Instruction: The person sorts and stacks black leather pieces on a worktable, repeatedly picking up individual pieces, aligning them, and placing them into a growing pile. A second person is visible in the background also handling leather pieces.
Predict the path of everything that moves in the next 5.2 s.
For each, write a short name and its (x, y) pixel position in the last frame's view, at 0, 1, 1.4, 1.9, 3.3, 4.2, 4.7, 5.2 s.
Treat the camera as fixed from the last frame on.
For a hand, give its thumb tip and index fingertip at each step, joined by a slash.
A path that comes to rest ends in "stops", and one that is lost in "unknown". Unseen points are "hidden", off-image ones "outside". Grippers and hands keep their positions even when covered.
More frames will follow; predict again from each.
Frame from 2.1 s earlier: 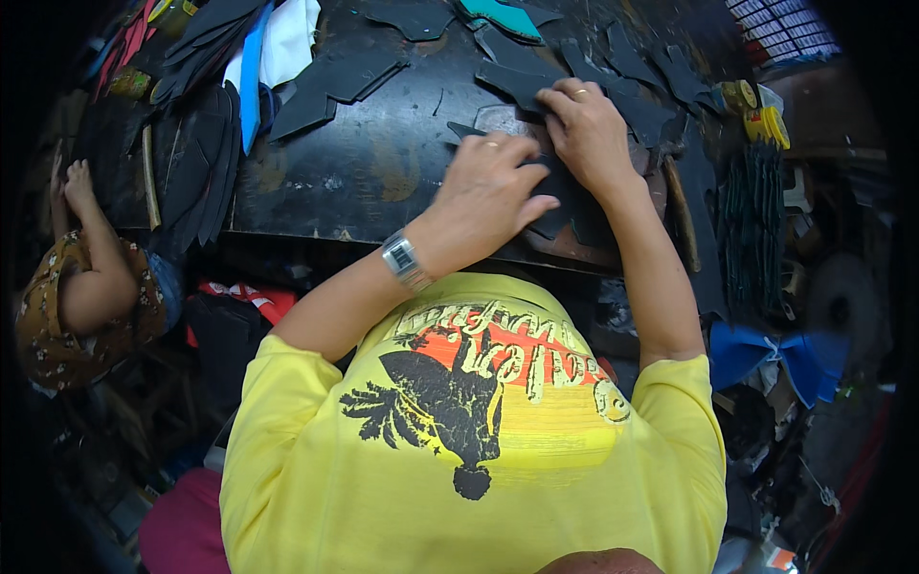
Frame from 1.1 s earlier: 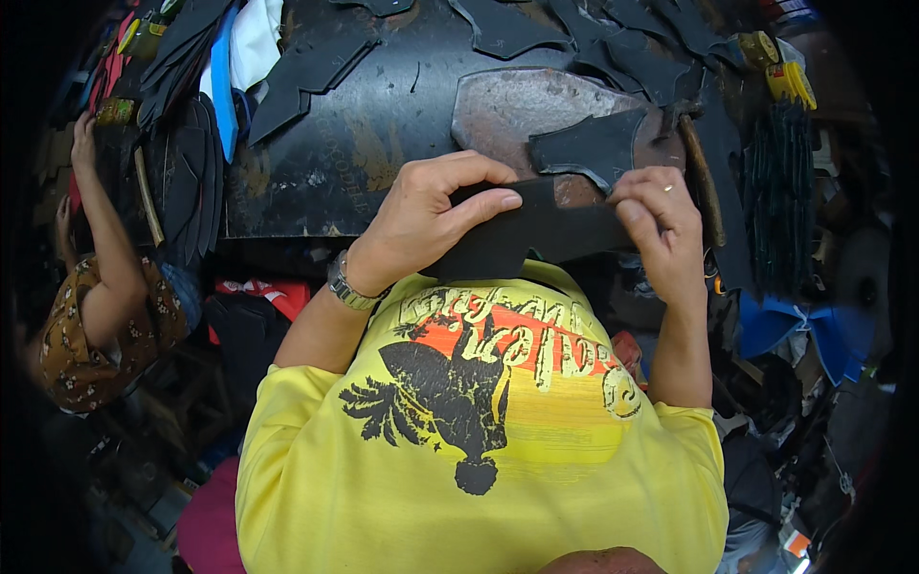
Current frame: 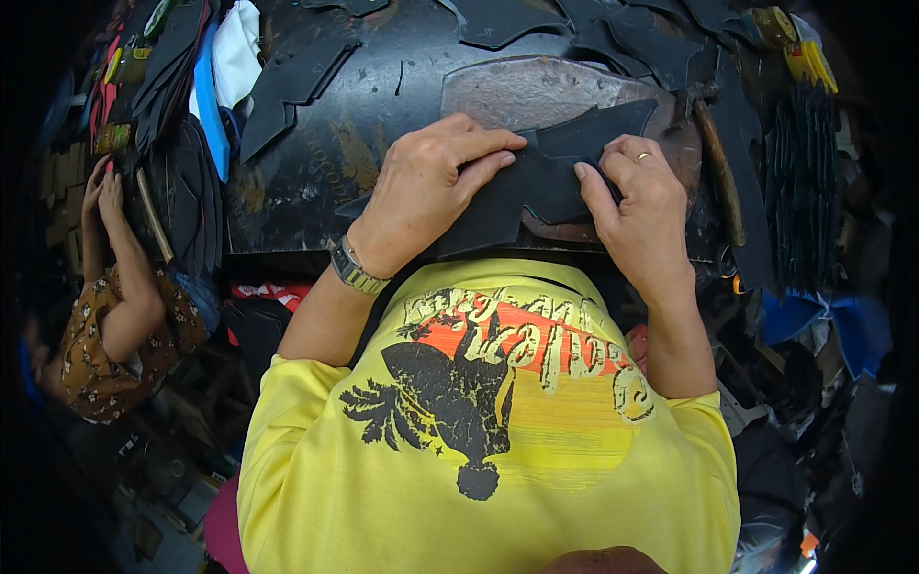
black leather piece with notched edge: (495, 201) (492, 222) (502, 231) (512, 231) (544, 228) (539, 232) (533, 233) (453, 139)
black leather piece with pointed tip: (592, 135) (585, 143) (586, 137) (598, 139) (621, 90) (609, 94) (615, 101) (615, 152)
left hand: (505, 159)/(514, 141) (503, 184)/(525, 160) (506, 200)/(526, 166) (500, 221)/(535, 170) (583, 176)/(618, 129) (583, 175)/(630, 134) (584, 177)/(638, 143) (513, 201)/(549, 157)
right hand: (584, 170)/(602, 175) (582, 181)/(600, 184) (585, 176)/(604, 177) (589, 200)/(610, 198) (610, 186)/(622, 186) (606, 174)/(616, 183) (608, 173)/(602, 172) (660, 182)/(667, 168)

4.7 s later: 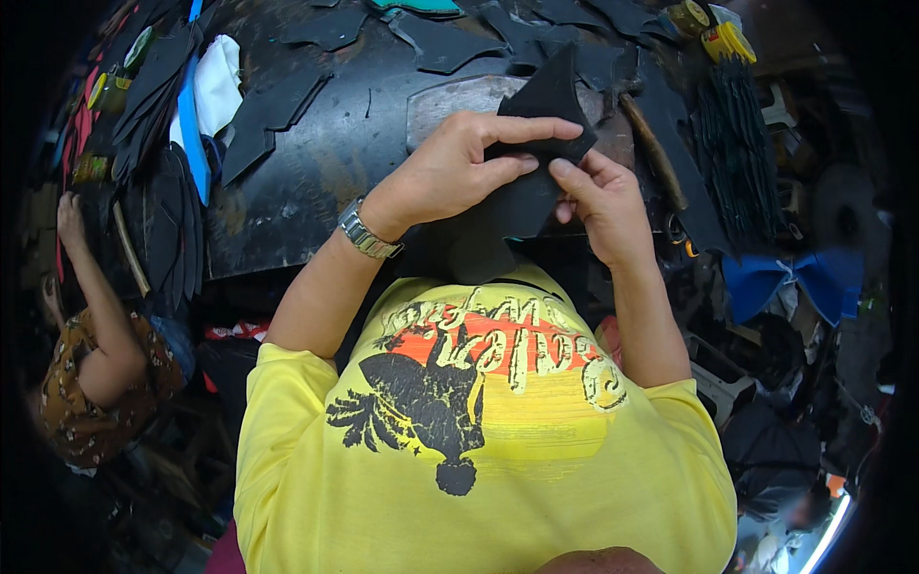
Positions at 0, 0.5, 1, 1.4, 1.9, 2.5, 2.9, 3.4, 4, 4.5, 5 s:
black leather piece with notched edge: (495, 222) (417, 154) (411, 161) (418, 158) (433, 157) (450, 152) (457, 150) (466, 148) (465, 151) (440, 159) (458, 160)
black leather piece with pointed tip: (550, 100) (556, 144) (538, 145) (536, 148) (545, 153) (560, 148) (557, 160) (562, 155) (586, 159) (550, 165) (548, 167)
hammer with wooden handle: (643, 133) (643, 133) (690, 101) (668, 153) (575, 145) (597, 111) (553, 153) (570, 147) (482, 235) (553, 171) (542, 144)
left hand: (532, 166)/(573, 129) (474, 203)/(500, 158) (385, 165)/(366, 114) (370, 158)/(352, 110) (387, 150)/(382, 114) (413, 146)/(410, 109) (424, 139)/(421, 102) (436, 132)/(437, 98) (434, 133)/(435, 98) (409, 145)/(411, 111) (462, 164)/(467, 117)
right hand: (553, 161)/(547, 163) (600, 169)/(605, 157) (675, 137)/(684, 109) (628, 187)/(634, 153) (587, 175)/(587, 136) (600, 148)/(605, 95) (574, 173)/(582, 129) (570, 184)/(570, 139) (518, 254)/(496, 205) (561, 191)/(564, 146) (562, 167)/(558, 128)

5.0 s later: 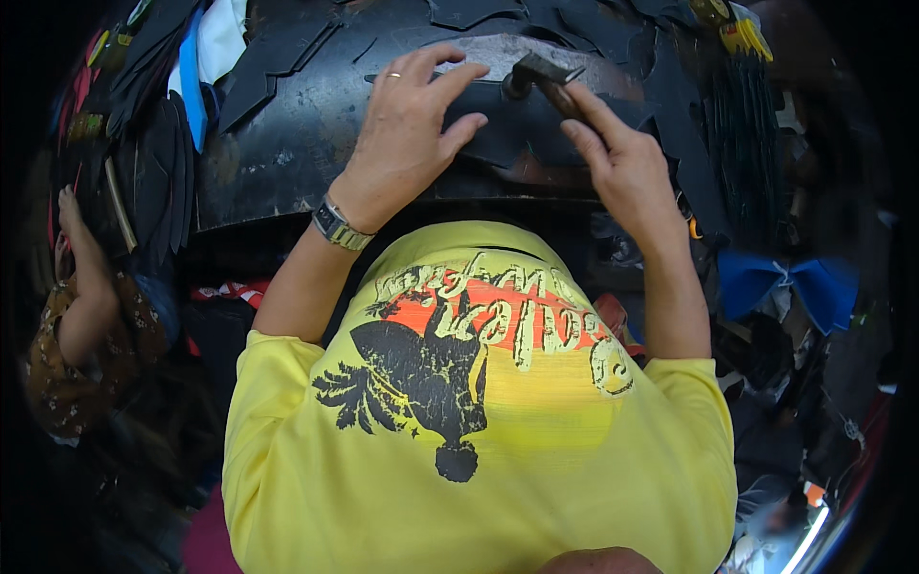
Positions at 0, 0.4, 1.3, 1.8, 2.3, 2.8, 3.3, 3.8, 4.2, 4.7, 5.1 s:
black leather piece with notched edge: (467, 115) (471, 115) (316, 13) (471, 116) (463, 118) (467, 109) (475, 110) hidden hidden hidden hidden
black leather piece with pointed tip: (560, 129) (578, 132) outside (605, 172) (592, 160) (623, 180) (554, 200) hidden hidden hidden hidden
hammer with wooden handle: (560, 98) (619, 140) (400, 125) (409, 140) stops
long joined black leather piece: (681, 143) (681, 143) (681, 143) (681, 143) (664, 95) (515, 115) (500, 135) (755, 118) (754, 138) hidden hidden
left hand: (471, 119)/(480, 70) (509, 127)/(508, 70) (255, 53)/(247, 17) (537, 128)/(553, 94) (408, 94)/(379, 43) (467, 55)/(445, 12) (488, 59)/(504, 32) (475, 76)/(498, 52) (463, 129)/(469, 111) (478, 148)/(479, 131) (486, 148)/(487, 133)
right hand: (574, 130)/(573, 91) (619, 168)/(629, 128) (442, 147)/(420, 111) (670, 155)/(706, 122) (695, 128)/(708, 100) (520, 132)/(548, 75) (512, 145)/(532, 101) (775, 123)/(778, 115) (769, 123)/(775, 129) (743, 123)/(767, 114) (757, 129)/(781, 119)

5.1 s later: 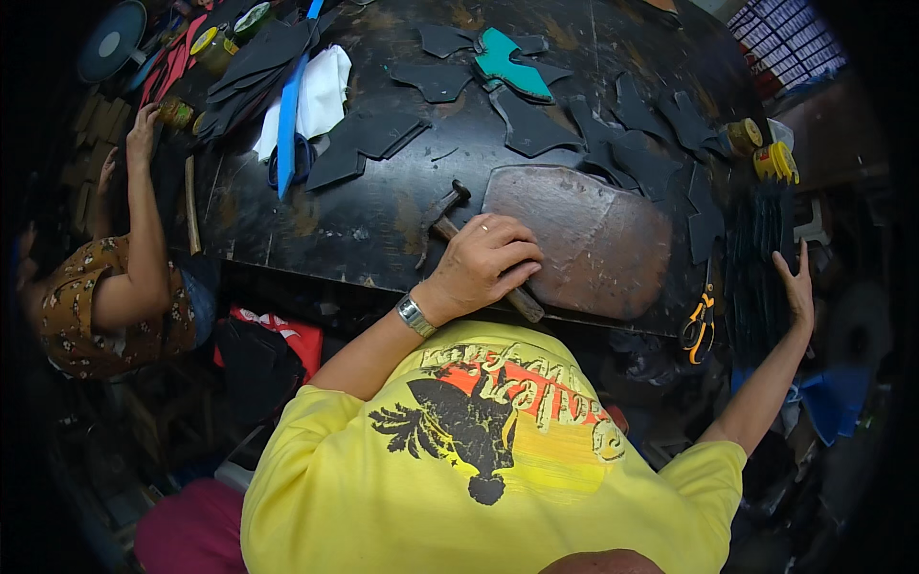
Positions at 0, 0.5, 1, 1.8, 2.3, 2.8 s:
teal and black leather piece: (510, 66) (510, 66) (504, 55) (511, 119) (479, 192) (369, 213)
left hand: (531, 267)/(533, 255) (537, 271)/(542, 258) (546, 277)/(549, 265) (482, 209)/(445, 154) (425, 191)/(432, 173) (317, 227)/(312, 210)
right hand: (775, 253)/(799, 240) (699, 182)/(707, 150) (554, 100)/(525, 66) (569, 171)/(548, 138) (551, 240)/(531, 199) (486, 273)/(450, 225)

